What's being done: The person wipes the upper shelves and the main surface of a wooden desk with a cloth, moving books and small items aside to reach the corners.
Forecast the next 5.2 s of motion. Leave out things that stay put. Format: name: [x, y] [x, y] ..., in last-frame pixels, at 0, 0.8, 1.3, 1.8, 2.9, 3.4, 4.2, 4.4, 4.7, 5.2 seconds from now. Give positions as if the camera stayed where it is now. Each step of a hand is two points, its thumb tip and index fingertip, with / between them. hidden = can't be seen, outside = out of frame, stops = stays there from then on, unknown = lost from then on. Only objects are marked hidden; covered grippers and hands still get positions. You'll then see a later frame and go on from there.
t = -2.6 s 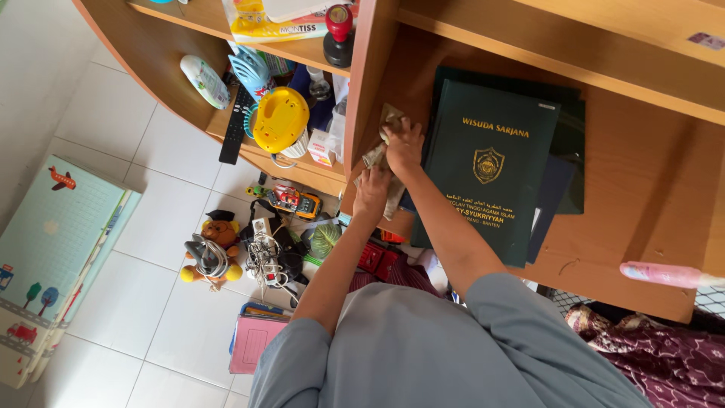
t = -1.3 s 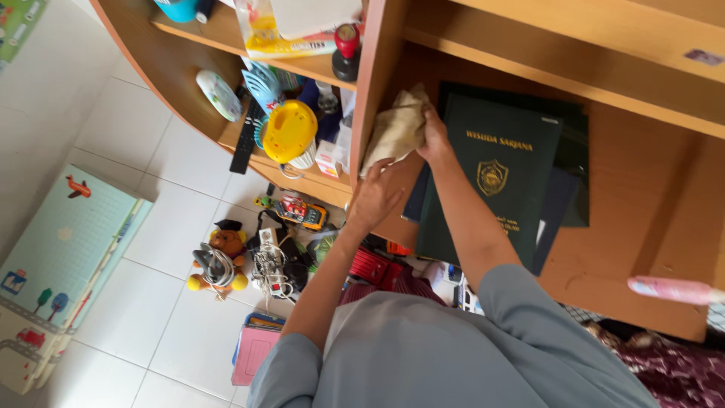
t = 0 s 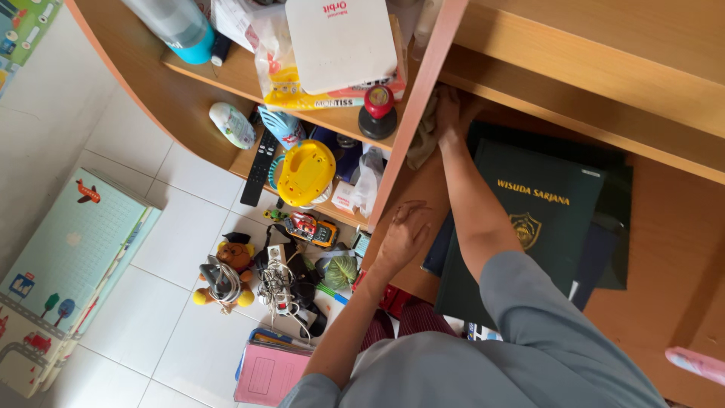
beige cleaning cloth: [425, 134] [370, 233] [413, 285] [445, 272] [635, 375] [648, 336] [660, 329] stops
stack of dark green and navy diploma folders: [530, 232] [530, 232] [530, 232] [530, 232] [530, 232] [530, 232] [511, 216] [492, 203] [479, 192] [484, 195]
left hand: [427, 227]/[428, 209] [393, 257]/[397, 250] [401, 274]/[386, 244] [420, 259]/[421, 256] [555, 300]/[556, 292] [493, 255]/[488, 235] [451, 222]/[427, 204] [438, 210]/[411, 189] [460, 215]/[434, 182] [562, 272]/[569, 235]
right hand: [445, 82]/[437, 75] [383, 231]/[378, 215] [430, 248]/[424, 228] [479, 253]/[473, 228] [661, 361]/[666, 343] [651, 302]/[687, 290] [596, 251]/[615, 252] [583, 245]/[591, 246] [573, 244]/[583, 232] [659, 318]/[681, 335]

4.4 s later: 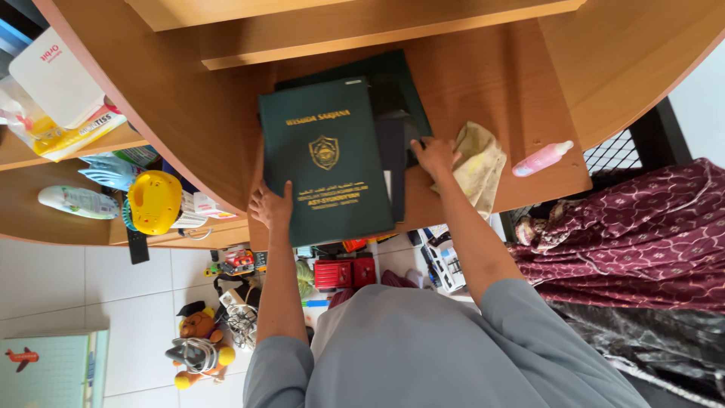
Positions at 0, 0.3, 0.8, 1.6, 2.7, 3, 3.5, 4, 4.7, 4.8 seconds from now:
beige cleaning cloth: [477, 168] [477, 168] [477, 168] [477, 168] [511, 140] [494, 113] [487, 100] [490, 97] [513, 167] [510, 181]
small pink spray bottle: [542, 159] [542, 159] [542, 159] [480, 132] [438, 112] [436, 97] [445, 101] [431, 97] stops
stack of dark green and navy diploma folders: [333, 153] [314, 151] [308, 150] [316, 152] stops
left hand: [291, 184]/[260, 180] [305, 177]/[269, 164] [395, 173]/[379, 142] [504, 139]/[491, 110] [460, 111]/[451, 95] [459, 94]/[448, 79] [470, 100]/[446, 86] [503, 142]/[509, 116] [510, 203]/[519, 193] [508, 216]/[513, 211]
right hand: [412, 143]/[423, 140] [399, 147]/[403, 134] [481, 164]/[501, 167] [488, 143]/[499, 123] [507, 113]/[507, 97] [485, 81]/[482, 64] [469, 70]/[472, 50] [490, 70]/[493, 55] [532, 147]/[540, 136] [531, 163]/[539, 151]

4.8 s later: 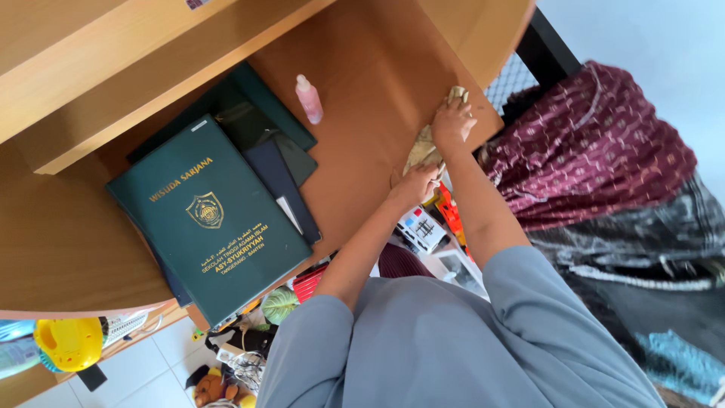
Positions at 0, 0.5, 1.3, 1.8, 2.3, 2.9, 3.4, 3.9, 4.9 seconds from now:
beige cleaning cloth: [426, 145] [443, 199] [400, 169] [378, 190] [409, 160] [406, 125] [396, 108] [382, 84] [378, 0]
left hand: [435, 183]/[438, 177] [434, 227]/[438, 217] [312, 154]/[317, 152] [336, 152]/[346, 157] [338, 130]/[335, 113] [398, 155]/[372, 130] [401, 145]/[381, 121] [393, 120]/[377, 88] [378, 39]/[377, 15]
right hand: [444, 116]/[448, 100] [459, 179]/[462, 172] [488, 166]/[495, 172] [394, 187]/[399, 180] [441, 146]/[444, 148] [410, 85]/[411, 68] [378, 87]/[390, 57] [374, 56]/[381, 33] outside

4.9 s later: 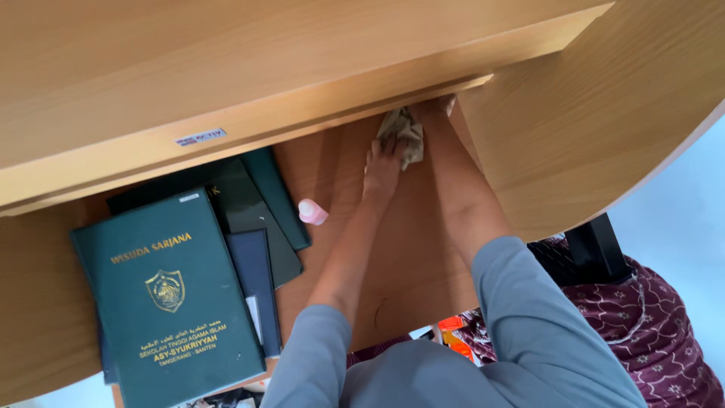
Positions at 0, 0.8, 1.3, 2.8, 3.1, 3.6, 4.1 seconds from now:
beige cleaning cloth: [406, 131] [442, 186] [448, 260] [367, 362] [387, 299] [386, 287] [356, 305]
left hand: [396, 162]/[402, 141] [415, 225]/[427, 214] [422, 295]/[430, 287] [305, 339]/[315, 333] [334, 304]/[337, 287] [347, 329]/[364, 310] [332, 348]/[342, 337]
right hand: [403, 84]/[423, 62] [449, 168]/[466, 144] [460, 243]/[487, 222] [430, 330]/[434, 325] [448, 279]/[464, 272] [396, 270]/[426, 251] [359, 283]/[382, 259]

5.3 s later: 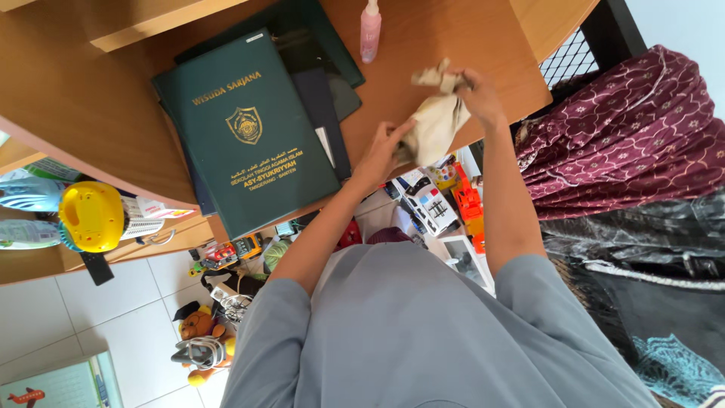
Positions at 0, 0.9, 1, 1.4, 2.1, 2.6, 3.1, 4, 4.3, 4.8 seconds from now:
beige cleaning cloth: [434, 119] [411, 85] [411, 85] [404, 89] [365, 147] [369, 152] [364, 172] [425, 148] [482, 128] [471, 62]
small pink spray bottle: [370, 32] [370, 32] [370, 32] [380, 29] [336, 82] [312, 125] [312, 130] [375, 112] [386, 106] [385, 88]
left hand: [395, 159]/[413, 125] [384, 84]/[374, 65] [381, 60]/[362, 36] [381, 40]/[366, 17] [342, 91]/[321, 69] [319, 129]/[296, 109] [318, 135]/[300, 113] [376, 120]/[363, 98] [388, 114]/[375, 91] [385, 98]/[374, 76]
right hand: [456, 93]/[448, 76] [395, 56]/[395, 18] [393, 63]/[393, 21] [400, 60]/[395, 31] [378, 163]/[367, 151] [363, 138]/[361, 112] [363, 181]/[351, 158] [432, 148]/[433, 120] [480, 119]/[498, 93] [470, 48]/[481, 18]

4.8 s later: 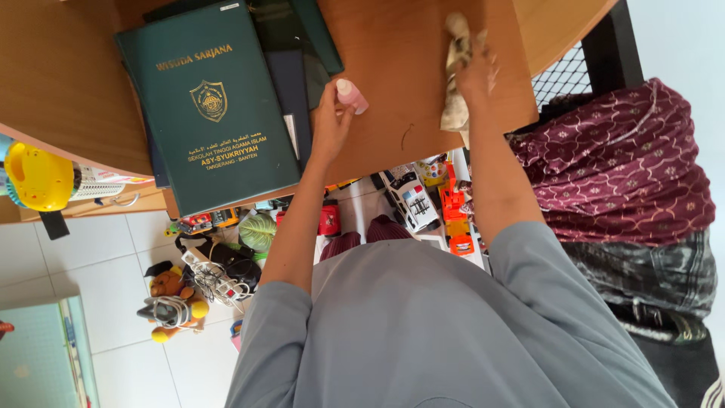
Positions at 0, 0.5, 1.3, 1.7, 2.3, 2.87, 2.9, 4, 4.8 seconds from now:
beige cleaning cloth: [458, 77] [429, 102] [382, 194] [456, 177] [431, 154] [463, 137] [460, 141] [487, 63] [441, 60]
small pink spray bottle: [351, 96] [347, 85] [350, 110] [382, 118] [398, 115] [416, 105] stops
left hand: [353, 105]/[344, 81] [352, 91]/[338, 70] [353, 120]/[343, 95] [382, 125]/[374, 101] [399, 125]/[393, 101] [407, 150]/[395, 142] [411, 153]/[402, 146] [527, 86]/[541, 59] [416, 61]/[407, 40]
right hand: [459, 62]/[475, 33] [417, 97]/[424, 74] [392, 178]/[386, 156] [450, 171]/[463, 148] [426, 169]/[434, 144] [456, 145]/[470, 120] [451, 150]/[464, 124] [515, 54]/[534, 27] [422, 42]/[415, 16]

